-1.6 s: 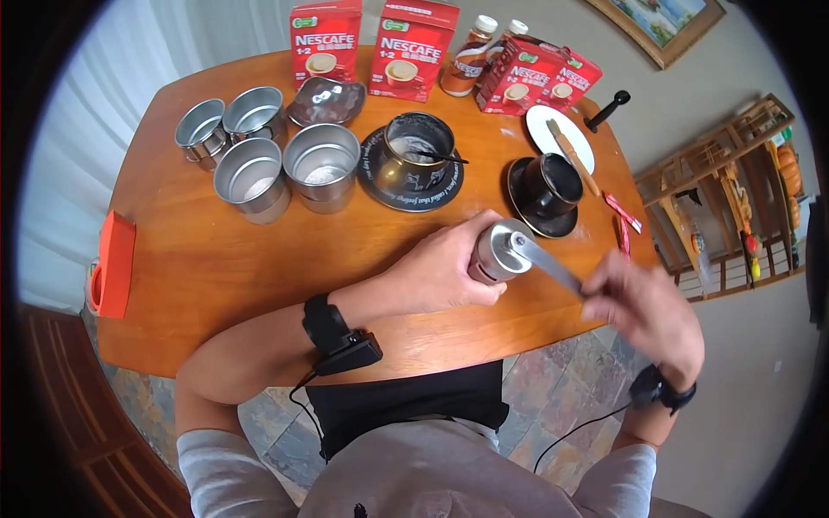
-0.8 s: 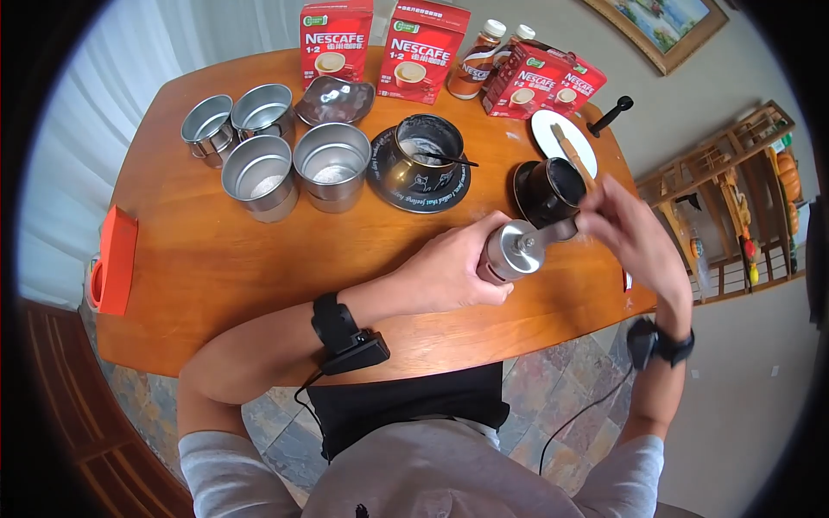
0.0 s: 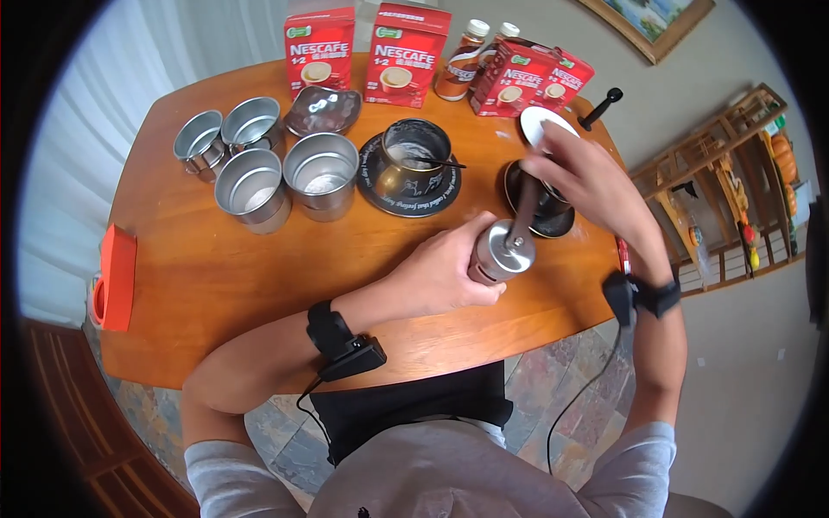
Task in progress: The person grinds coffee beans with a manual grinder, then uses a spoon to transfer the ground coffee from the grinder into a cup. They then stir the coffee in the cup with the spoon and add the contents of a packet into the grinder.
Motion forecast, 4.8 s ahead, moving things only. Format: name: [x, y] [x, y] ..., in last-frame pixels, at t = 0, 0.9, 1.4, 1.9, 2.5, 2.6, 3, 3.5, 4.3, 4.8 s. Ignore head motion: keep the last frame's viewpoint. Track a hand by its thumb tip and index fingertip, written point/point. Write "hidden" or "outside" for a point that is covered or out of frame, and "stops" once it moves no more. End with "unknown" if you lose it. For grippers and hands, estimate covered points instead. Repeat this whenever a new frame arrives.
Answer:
steel manual coffee grinder with crank: [501, 253] [502, 252] [528, 243] [511, 241] stops
left hand: [498, 291]/[505, 243] [499, 289]/[502, 240] [524, 264]/[521, 238] [515, 279]/[517, 232] [524, 277]/[526, 235] [514, 280]/[516, 235] stops
right hand: [531, 166]/[541, 161] [524, 160]/[536, 157] [469, 365]/[486, 324] [564, 180]/[570, 177] [411, 199]/[432, 171] [456, 146]/[475, 132] [577, 316]/[591, 297] [457, 150]/[470, 131] [411, 216]/[427, 192] [590, 306]/[598, 284]

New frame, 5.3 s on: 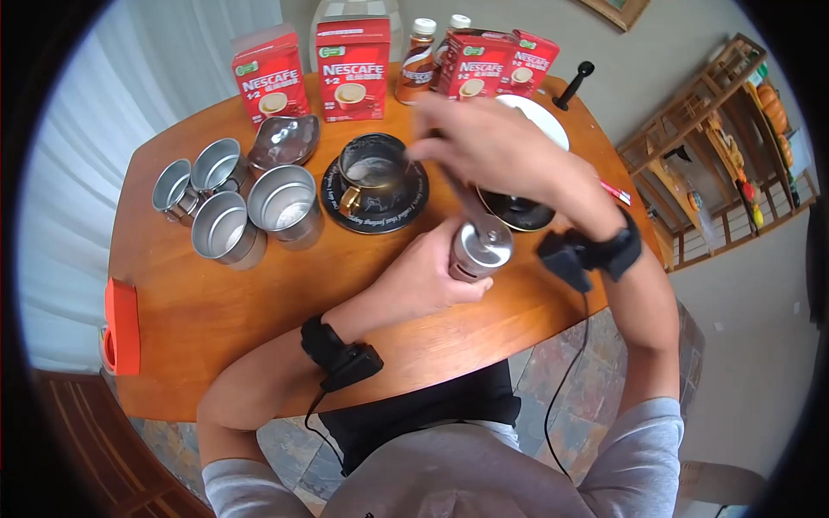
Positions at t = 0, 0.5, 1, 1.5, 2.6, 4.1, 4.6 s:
left hand: [486, 287]/[486, 237] [487, 270]/[487, 243] [487, 287]/[488, 237] stops
right hand: [420, 154]/[432, 134] [481, 388]/[486, 359] [527, 179]/[537, 164] [372, 327]/[383, 293] [376, 193]/[394, 169] [549, 351]/[561, 325] [406, 156]/[423, 138]

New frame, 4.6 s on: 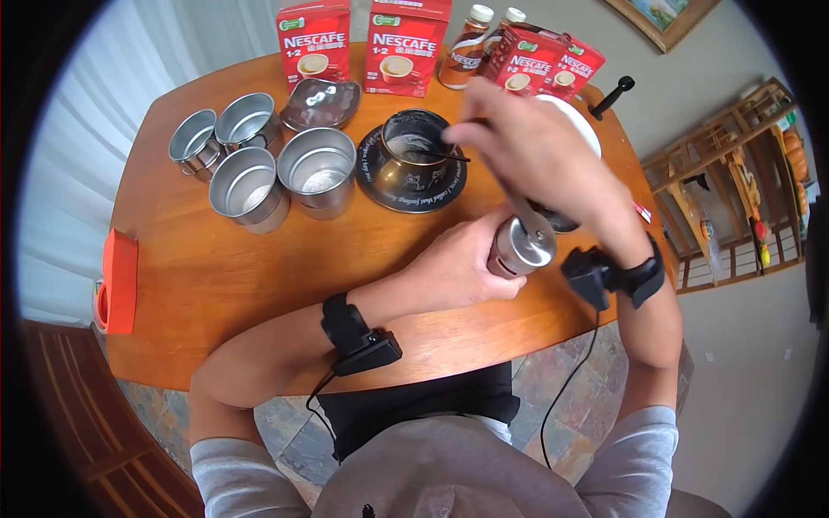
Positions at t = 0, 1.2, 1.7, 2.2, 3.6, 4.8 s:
right hand: [464, 137]/[482, 122] [568, 167]/[576, 165] [475, 393]/[492, 355] [492, 133]/[511, 124] [585, 198]/[598, 196] [564, 162]/[575, 164]

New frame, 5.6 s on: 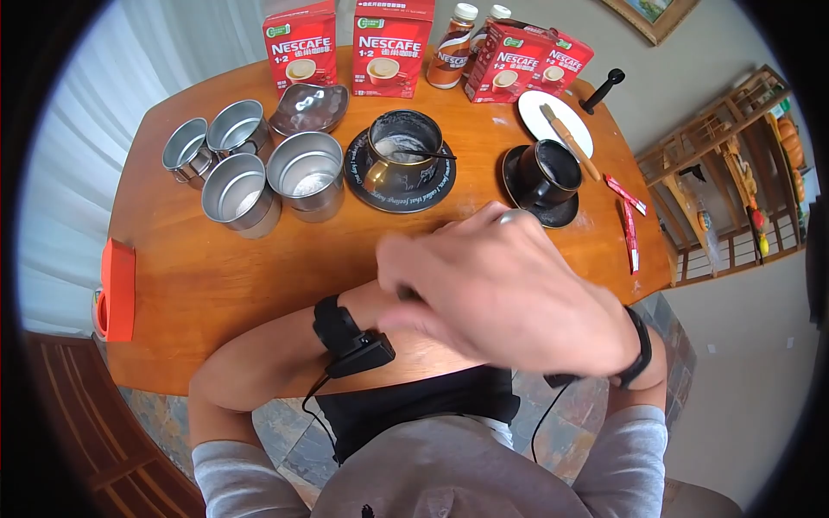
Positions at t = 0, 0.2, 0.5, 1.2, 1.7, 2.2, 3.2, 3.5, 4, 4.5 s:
steel manual coffee grinder with crank: [501, 260] [497, 265] [511, 244] stops
right hand: [396, 322]/[416, 283] [389, 196]/[410, 172] [512, 133]/[531, 132] [519, 393]/[538, 359] [387, 202]/[409, 175] [567, 172]/[579, 171] [383, 250]/[406, 220] [504, 134]/[520, 125] [548, 378]/[566, 344] [416, 157]/[439, 139]

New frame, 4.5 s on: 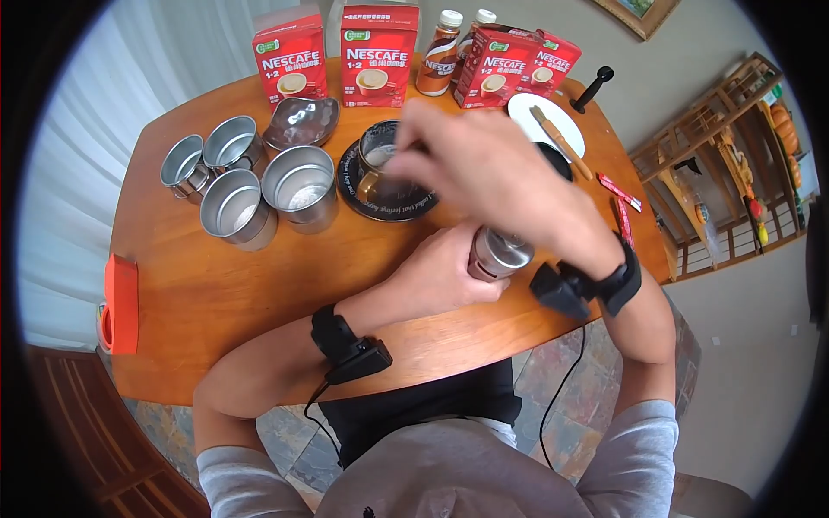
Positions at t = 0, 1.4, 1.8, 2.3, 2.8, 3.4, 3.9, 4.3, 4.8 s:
steel manual coffee grinder with crank: [500, 254] [500, 246] [498, 247] [499, 247] [501, 247] [498, 246] [500, 246] [502, 228] [502, 239]
right hand: [402, 168]/[424, 149] [506, 142]/[523, 135] [578, 307]/[595, 284] [380, 314]/[400, 278] [482, 135]/[502, 126] [581, 287]/[601, 271] [450, 392]/[469, 355] [389, 336]/[406, 297] [369, 219]/[391, 191]

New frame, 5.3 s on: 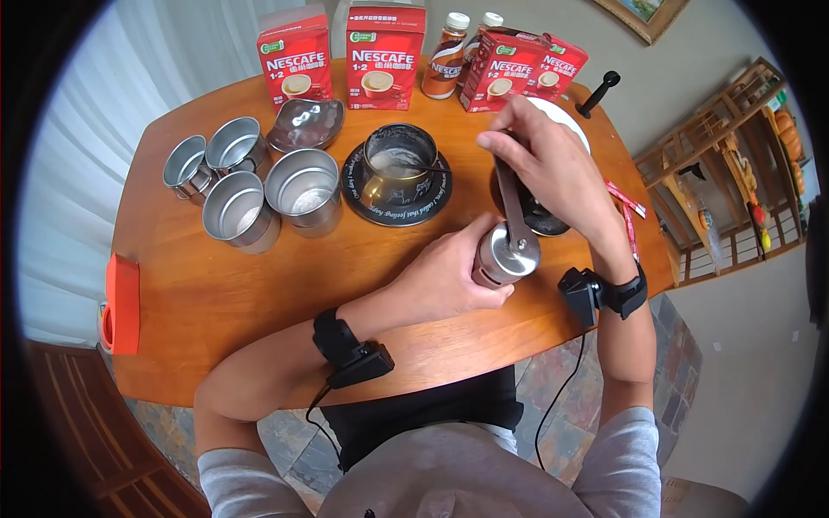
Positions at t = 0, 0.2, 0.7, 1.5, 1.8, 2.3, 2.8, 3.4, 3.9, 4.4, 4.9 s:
left hand: [507, 291]/[506, 239] [506, 292]/[506, 246] [507, 293]/[510, 246] [512, 296]/[513, 246] [505, 311]/[509, 258] [507, 291]/[506, 241] [509, 291]/[510, 244] [510, 294]/[509, 250] [519, 292]/[518, 266] [509, 293]/[507, 241] [513, 288]/[508, 242]
right hand: [484, 138]/[506, 135] [526, 151]/[543, 150] [580, 227]/[595, 219] [430, 390]/[453, 358] [385, 329]/[403, 291] [514, 150]/[530, 142] [558, 349]/[581, 333] [486, 387]/[527, 362] [378, 301]/[408, 287] [545, 165]/[563, 165] [507, 392]/[516, 361]

